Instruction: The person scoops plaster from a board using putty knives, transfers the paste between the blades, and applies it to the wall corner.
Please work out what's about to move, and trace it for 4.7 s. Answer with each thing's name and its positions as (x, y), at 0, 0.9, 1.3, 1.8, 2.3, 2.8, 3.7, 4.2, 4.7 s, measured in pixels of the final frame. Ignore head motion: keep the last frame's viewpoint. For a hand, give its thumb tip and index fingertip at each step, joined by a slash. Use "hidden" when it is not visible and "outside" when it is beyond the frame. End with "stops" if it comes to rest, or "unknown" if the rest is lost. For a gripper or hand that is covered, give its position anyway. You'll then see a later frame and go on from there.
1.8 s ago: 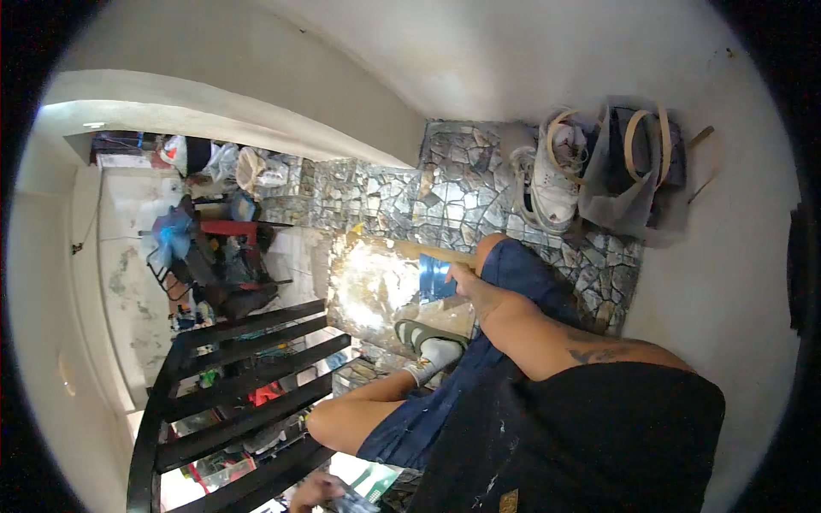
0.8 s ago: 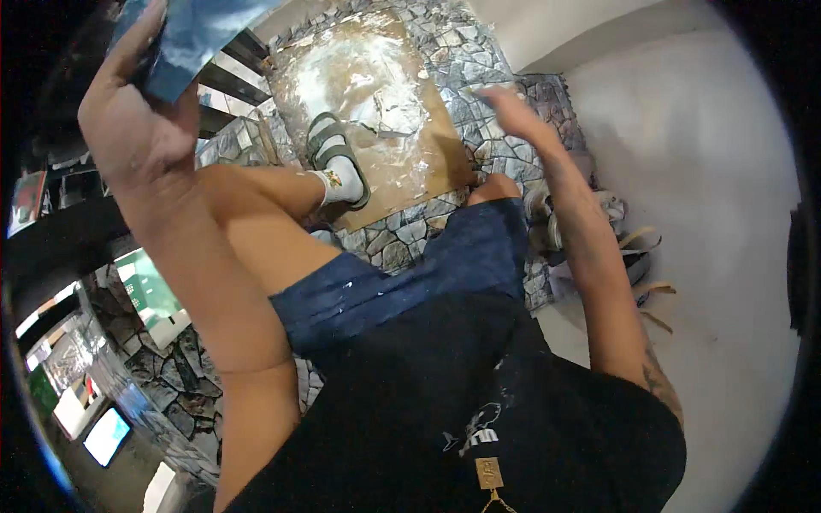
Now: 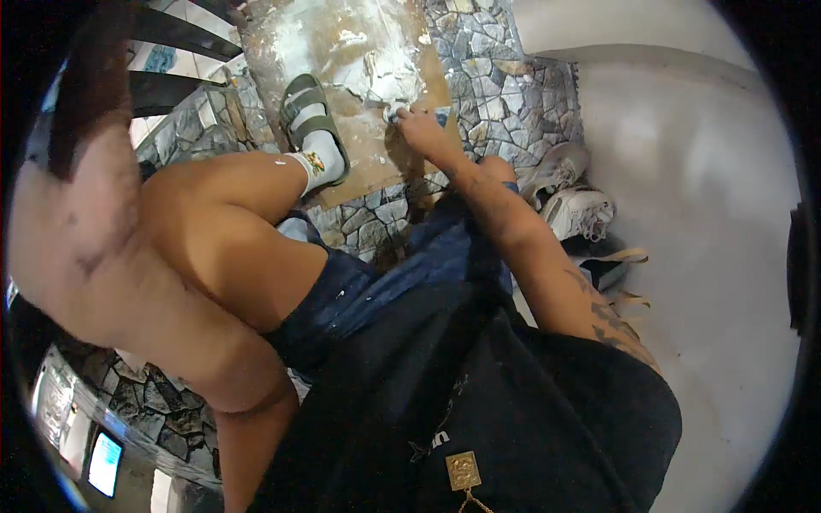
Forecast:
blue steel putty blade: (71, 96) (526, 116) (488, 121) (488, 88) (425, 82) (483, 52) (455, 32) (447, 21) (488, 67)
blue steel putty blade: (421, 117) (639, 203) (558, 150) (606, 126) (477, 134) (599, 120) (504, 165) (524, 167) (525, 138)
left hand: (133, 15)/outside (516, 88)/(528, 71) (476, 97)/(489, 83) (479, 64)/(485, 62) (410, 52)/(393, 64) (469, 38)/(461, 20) (456, 30)/(445, 43) (436, 15)/(431, 21) (471, 41)/(479, 26)
right hand: (408, 129)/(405, 125) (611, 223)/(651, 181) (565, 194)/(563, 151) (608, 166)/(617, 105) (497, 156)/(463, 116) (586, 172)/(619, 89) (535, 189)/(503, 137) (554, 221)/(533, 169) (531, 174)/(514, 126)

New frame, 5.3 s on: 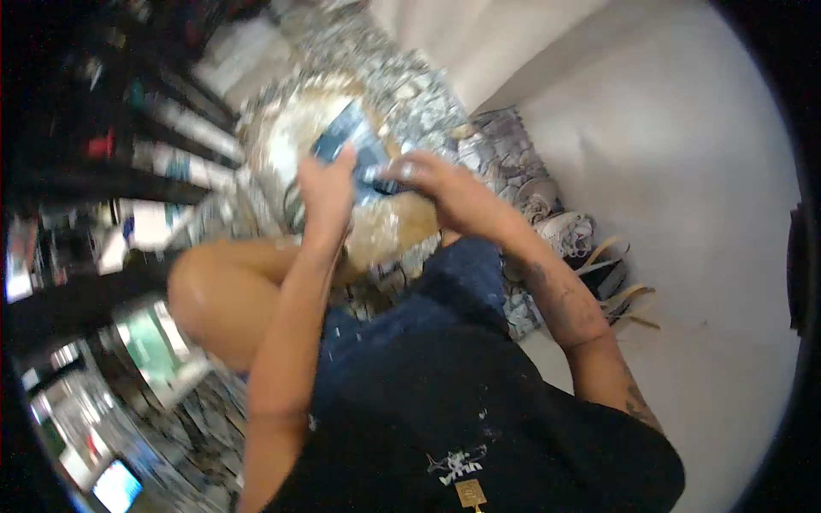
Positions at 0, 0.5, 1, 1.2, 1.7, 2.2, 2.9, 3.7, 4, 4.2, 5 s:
blue steel putty blade: (354, 151) (258, 154) (254, 161) (220, 171) (353, 127) (321, 133) (216, 169) (189, 167) (196, 162) (187, 169) (189, 170)
blue steel putty blade: (391, 182) (547, 136) (592, 61) (599, 74) (453, 144) (440, 164) (595, 100) (593, 62) (591, 58) (585, 54) (586, 54)
left hand: (352, 147)/(349, 150) (228, 143)/(244, 141) (223, 148)/(238, 146) (186, 157)/(194, 160) (358, 134)/(347, 115) (326, 138)/(317, 121) (193, 177)/(209, 164) (158, 207)/(178, 211) (166, 198)/(182, 195) (153, 209)/(177, 207) (167, 214)/(178, 208)
right hand: (425, 204)/(386, 178) (553, 146)/(550, 127) (581, 70)/(600, 59) (597, 77)/(614, 70) (450, 187)/(460, 113) (464, 195)/(423, 139) (589, 107)/(610, 93) (585, 71)/(603, 60) (581, 66)/(603, 59) (573, 60)/(597, 56) (565, 60)/(596, 52)

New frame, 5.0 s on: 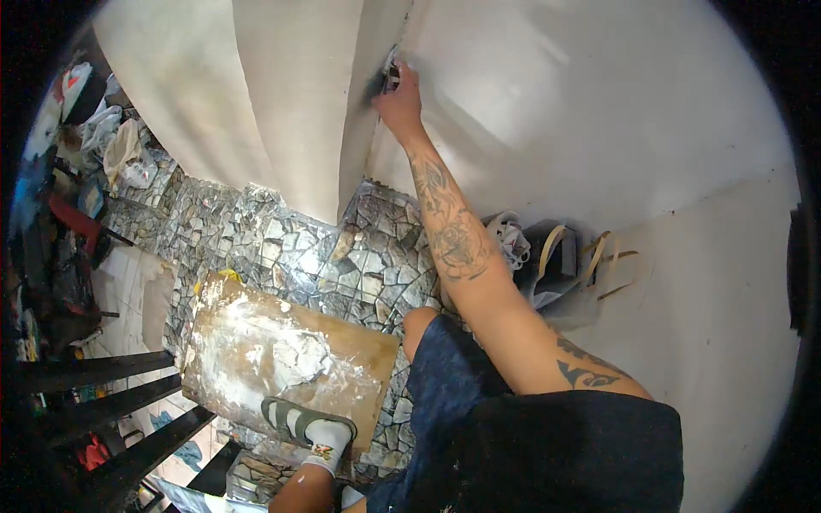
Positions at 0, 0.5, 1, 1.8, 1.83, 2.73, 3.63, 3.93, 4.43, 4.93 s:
blue steel putty blade: (199, 500) (199, 501) (199, 501) (204, 496) (205, 497) (264, 466) (239, 442) (237, 484) (233, 486) (239, 495)
blue steel putty blade: (390, 73) (378, 85) (363, 98) (355, 111) (356, 111) (339, 452) (319, 420) (426, 155) (402, 61) (400, 53)
left hand: outside outside outside outside/(214, 512) outside/(216, 508) (273, 475)/(243, 453) (239, 452)/(231, 447) (235, 503)/(216, 481) (219, 504)/(221, 487) outside/(231, 510)
right hand: (376, 98)/(398, 61) (364, 115)/(386, 70) (352, 124)/(378, 77) (351, 143)/(365, 98) (355, 143)/(368, 98) (348, 451)/(307, 458) (368, 407)/(318, 438) (429, 174)/(429, 134) (398, 79)/(411, 51) (394, 75)/(408, 49)

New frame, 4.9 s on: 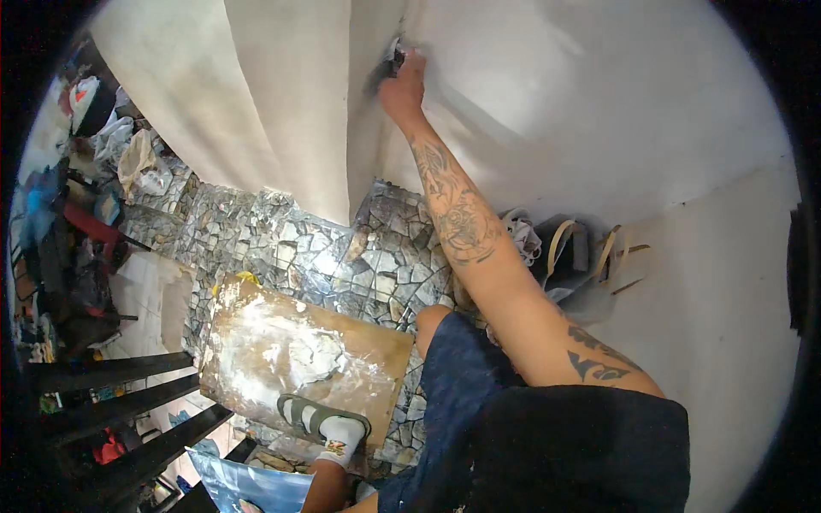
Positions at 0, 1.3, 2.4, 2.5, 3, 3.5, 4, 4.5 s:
blue steel putty blade: (250, 487) (255, 472) (247, 418) (255, 402) (259, 399) (247, 404) (251, 403) (254, 408)
blue steel putty blade: (395, 58) (361, 209) (373, 350) (390, 350) (371, 360) (380, 390) (418, 406) (403, 419)
left hand: outside/(242, 502) (247, 492)/(236, 469) (240, 421)/(233, 416) (250, 405)/(245, 400) (253, 405)/(251, 397) (240, 410)/(241, 403) (239, 409)/(239, 402) (250, 413)/(243, 405)
right hand: (391, 80)/(402, 53) (386, 244)/(382, 172) (382, 342)/(372, 341) (402, 345)/(392, 345) (388, 355)/(368, 355) (396, 387)/(387, 390) (430, 394)/(427, 402) (422, 407)/(402, 410)

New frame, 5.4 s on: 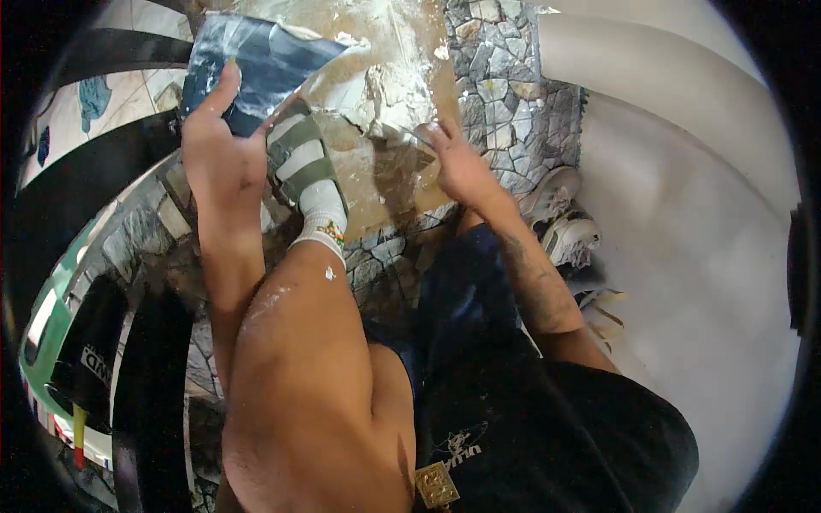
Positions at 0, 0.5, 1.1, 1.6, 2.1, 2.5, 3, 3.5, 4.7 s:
blue steel putty blade: (257, 68) (276, 63) (264, 63) (280, 66) (279, 68) (295, 69) (306, 68) (308, 67) (311, 77)
blue steel putty blade: (417, 140) (398, 159) (401, 135) (430, 151) (401, 158) (480, 151) (376, 104) (436, 46) (437, 41)
left hand: (253, 85)/(254, 71) (267, 95)/(256, 61) (261, 84)/(251, 56) (258, 62)/(278, 51) (260, 64)/(271, 47) (273, 68)/(277, 50) (301, 83)/(304, 59) (260, 64)/(277, 49) (280, 64)/(291, 56)
right hand: (449, 160)/(428, 132) (406, 177)/(397, 162) (407, 156)/(399, 140) (441, 165)/(426, 146) (395, 180)/(383, 168) (491, 169)/(474, 134) (405, 136)/(363, 89) (467, 96)/(415, 31) (465, 78)/(421, 18)

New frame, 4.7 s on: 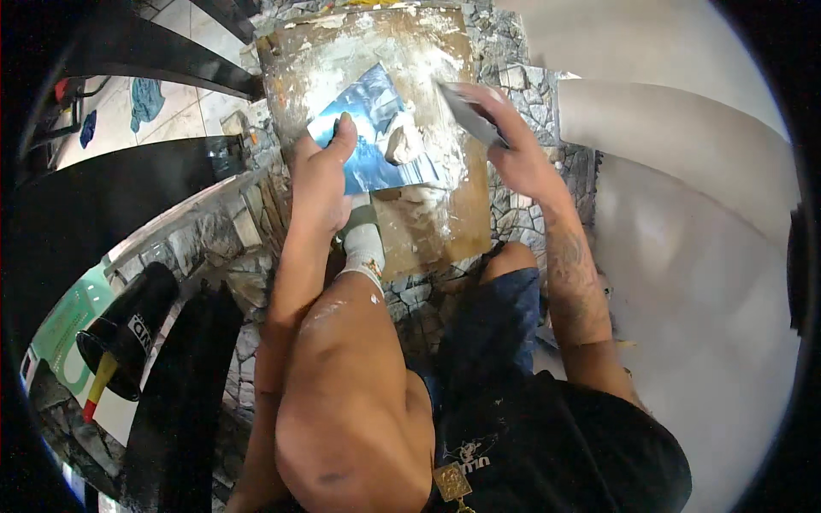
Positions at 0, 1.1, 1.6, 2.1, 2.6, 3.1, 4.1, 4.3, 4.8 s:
blue steel putty blade: (372, 136) (357, 121) (338, 121) (363, 133) (345, 130) (371, 126) (360, 132) (359, 121) (335, 114)
blue steel putty blade: (472, 115) (486, 132) (455, 177) (474, 129) (416, 212) (450, 158) (419, 144) (470, 140) (412, 189)
left hand: (349, 121)/(356, 115) (332, 116)/(336, 109) (317, 116)/(317, 105) (339, 118)/(347, 107) (333, 117)/(336, 113) (337, 117)/(343, 104) (334, 120)/(344, 108) (336, 114)/(339, 100) (317, 111)/(312, 108)
right hand: (492, 147)/(461, 96) (493, 156)/(469, 113) (490, 203)/(433, 187) (501, 162)/(471, 115) (467, 198)/(415, 186) (460, 183)/(435, 144) (444, 171)/(408, 123) (482, 165)/(460, 124) (456, 202)/(397, 185)

